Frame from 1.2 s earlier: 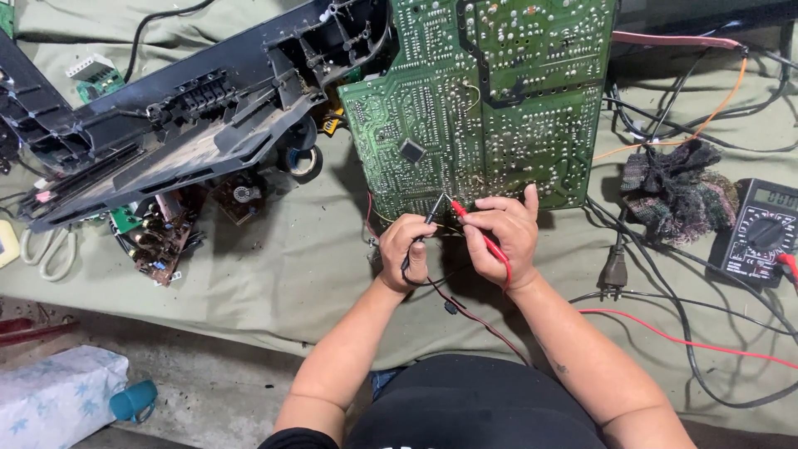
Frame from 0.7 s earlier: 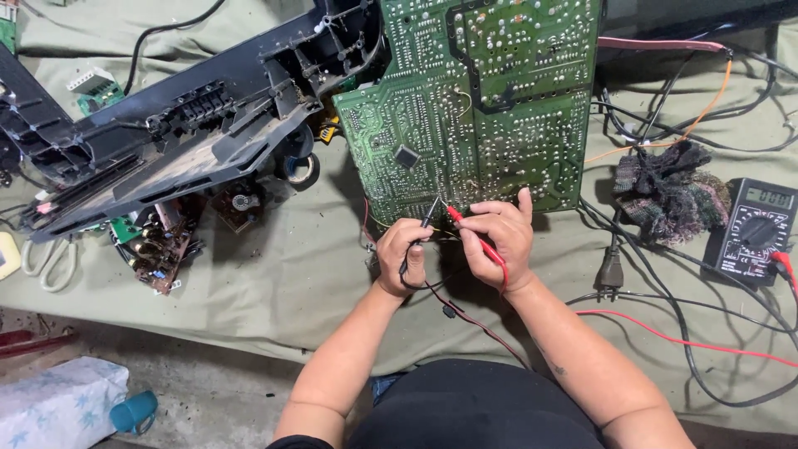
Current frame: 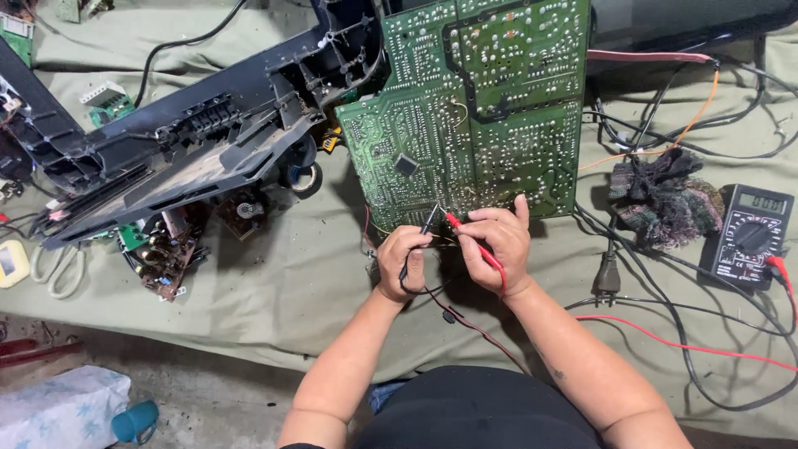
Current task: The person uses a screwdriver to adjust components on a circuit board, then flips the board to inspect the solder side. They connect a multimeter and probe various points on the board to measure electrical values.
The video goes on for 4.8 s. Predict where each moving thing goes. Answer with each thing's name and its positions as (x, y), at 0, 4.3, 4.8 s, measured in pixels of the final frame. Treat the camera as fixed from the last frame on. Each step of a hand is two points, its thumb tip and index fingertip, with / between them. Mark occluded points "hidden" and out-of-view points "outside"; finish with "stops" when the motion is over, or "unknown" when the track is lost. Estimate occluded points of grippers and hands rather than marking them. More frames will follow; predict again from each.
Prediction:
red multimeter probe: (475, 243) hidden (530, 219)
black multimeter probe: (423, 232) hidden (464, 229)

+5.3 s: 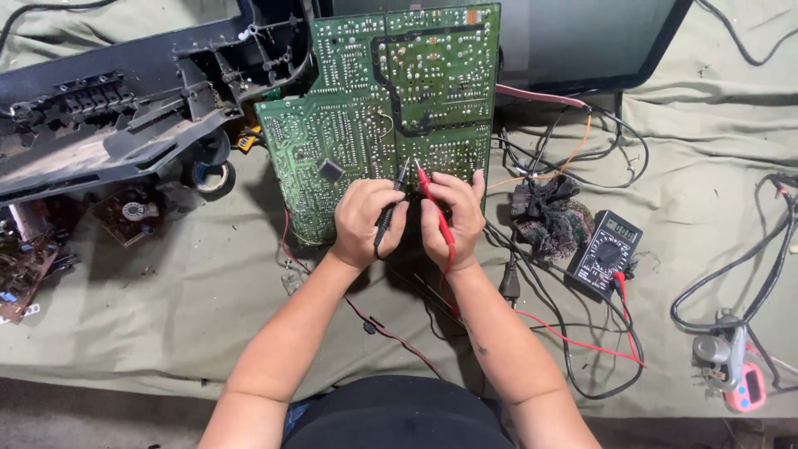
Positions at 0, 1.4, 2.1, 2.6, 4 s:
black multimeter probe: (390, 203) (395, 201) (381, 203) (353, 198) (353, 197)
left hand: (406, 202)/(403, 196) (409, 201)/(405, 197) (394, 200)/(393, 196) (365, 187)/(363, 188) (363, 187)/(362, 187)

